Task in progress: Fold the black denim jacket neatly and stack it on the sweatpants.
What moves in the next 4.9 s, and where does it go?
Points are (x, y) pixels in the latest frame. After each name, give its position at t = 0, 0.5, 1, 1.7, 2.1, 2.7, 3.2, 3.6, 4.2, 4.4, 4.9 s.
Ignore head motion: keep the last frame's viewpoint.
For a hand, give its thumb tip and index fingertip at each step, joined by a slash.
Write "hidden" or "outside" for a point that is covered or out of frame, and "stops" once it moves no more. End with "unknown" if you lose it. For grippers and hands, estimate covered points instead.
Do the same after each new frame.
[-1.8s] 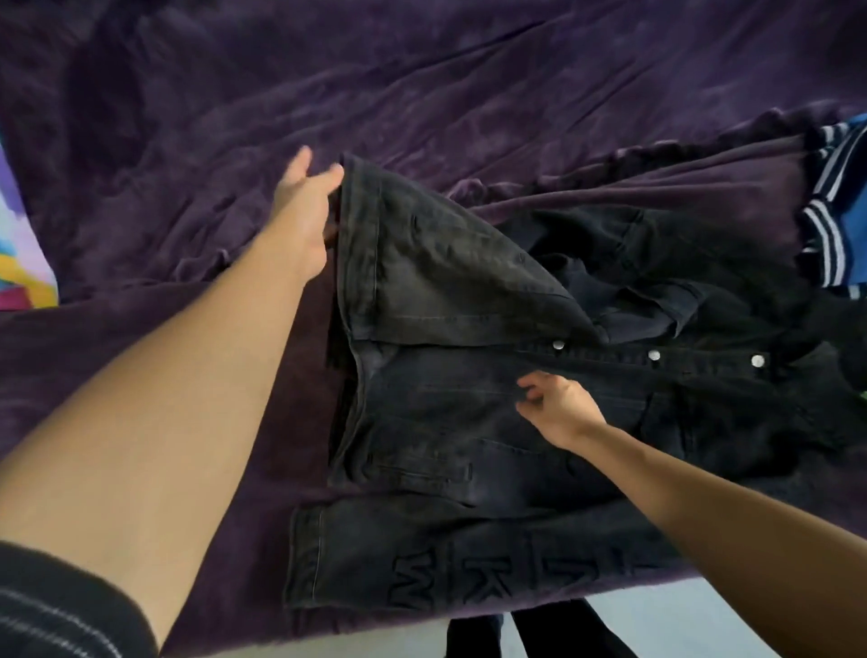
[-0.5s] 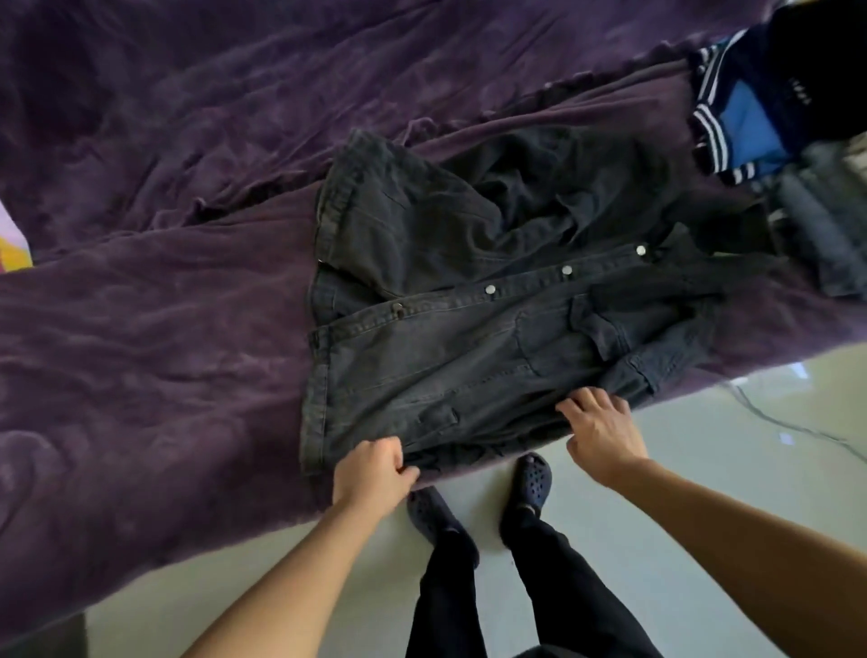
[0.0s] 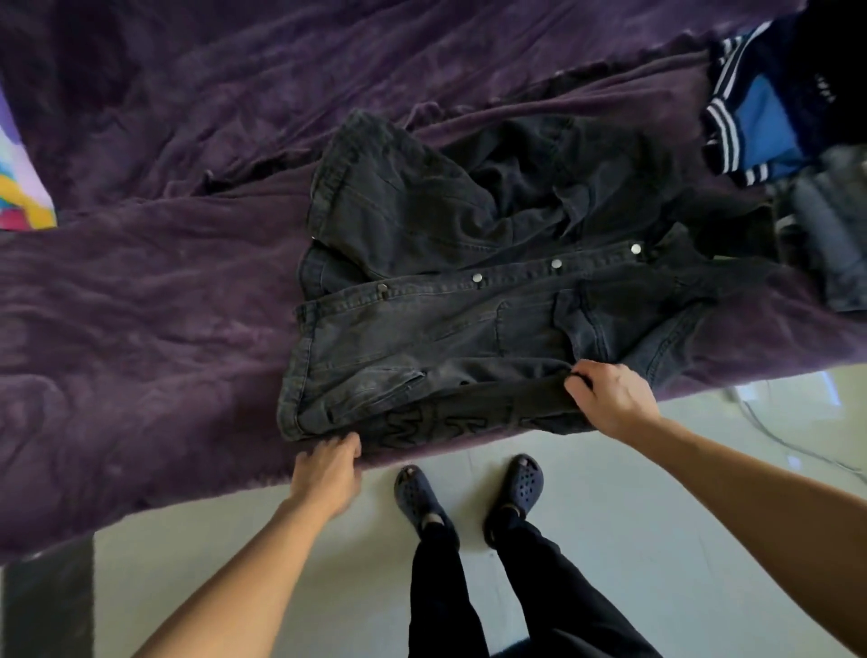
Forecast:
black denim jacket: (508, 278) (506, 285) (511, 263) (506, 265) (510, 268) (498, 265) (470, 250) (466, 238) (495, 185) (491, 182) (489, 228)
left hand: (356, 459)/(357, 448) (365, 439)/(361, 444) (340, 357)/(325, 328) (371, 379)/(370, 333) (353, 440)/(350, 437) (343, 191)/(332, 192) (293, 155)/(290, 162) (341, 113)/(352, 109) (369, 9)/(364, 16) outside (366, 170)/(362, 187)
right hand: (570, 375)/(571, 382) (566, 390)/(583, 405) (577, 275)/(583, 257) (638, 358)/(636, 359) (619, 373)/(600, 350) (557, 220)/(551, 215) (484, 154)/(482, 157) (484, 127)/(493, 98) (542, 17)/(547, 24) (544, 87)/(560, 54) (612, 164)/(601, 168)

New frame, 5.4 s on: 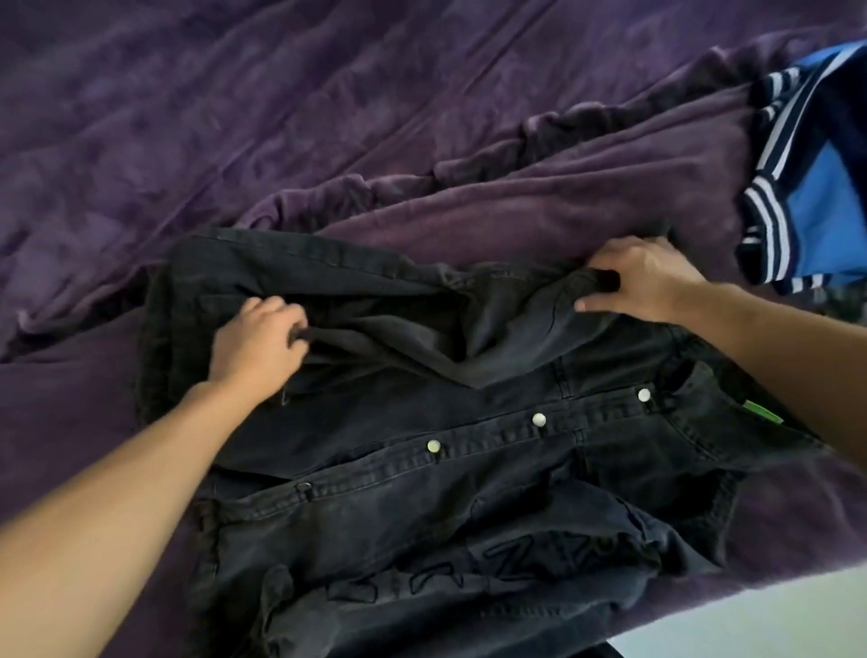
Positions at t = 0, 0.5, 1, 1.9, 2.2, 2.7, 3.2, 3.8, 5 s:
black denim jacket: (454, 434) (452, 423) (476, 538) (480, 519) (498, 533) (432, 570) (427, 527) (313, 653) (295, 568)
left hand: (304, 339)/(301, 329) (281, 291)/(266, 265) (293, 558)/(285, 525) (495, 623)/(495, 566) (498, 619)/(486, 565) (452, 570)/(475, 513) (472, 547)/(475, 495) outside (237, 526)/(198, 490)
right hand: (575, 305)/(586, 278) (582, 265)/(596, 245) (725, 459)/(735, 441) (721, 439)/(739, 456) (735, 442)/(767, 408) (560, 573)/(520, 510) (583, 502)/(596, 456) (340, 589)/(389, 551) (309, 557)/(338, 489)

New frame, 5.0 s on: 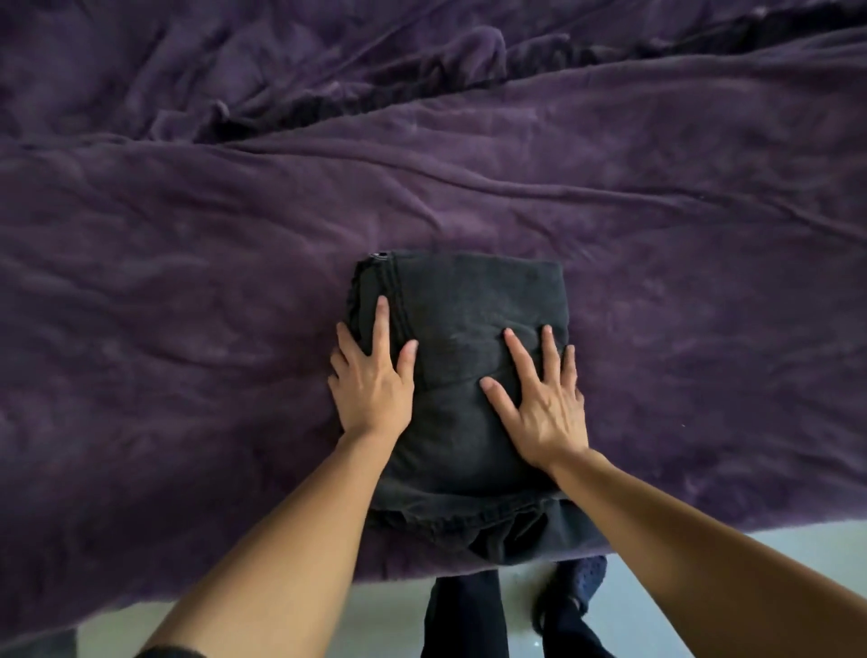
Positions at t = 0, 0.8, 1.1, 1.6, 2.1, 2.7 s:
black denim jacket: (463, 393) outside outside outside outside outside
left hand: (410, 343)/(375, 300) (833, 440)/(792, 362) outside outside outside outside
right hand: (485, 381)/(513, 329) outside outside unknown

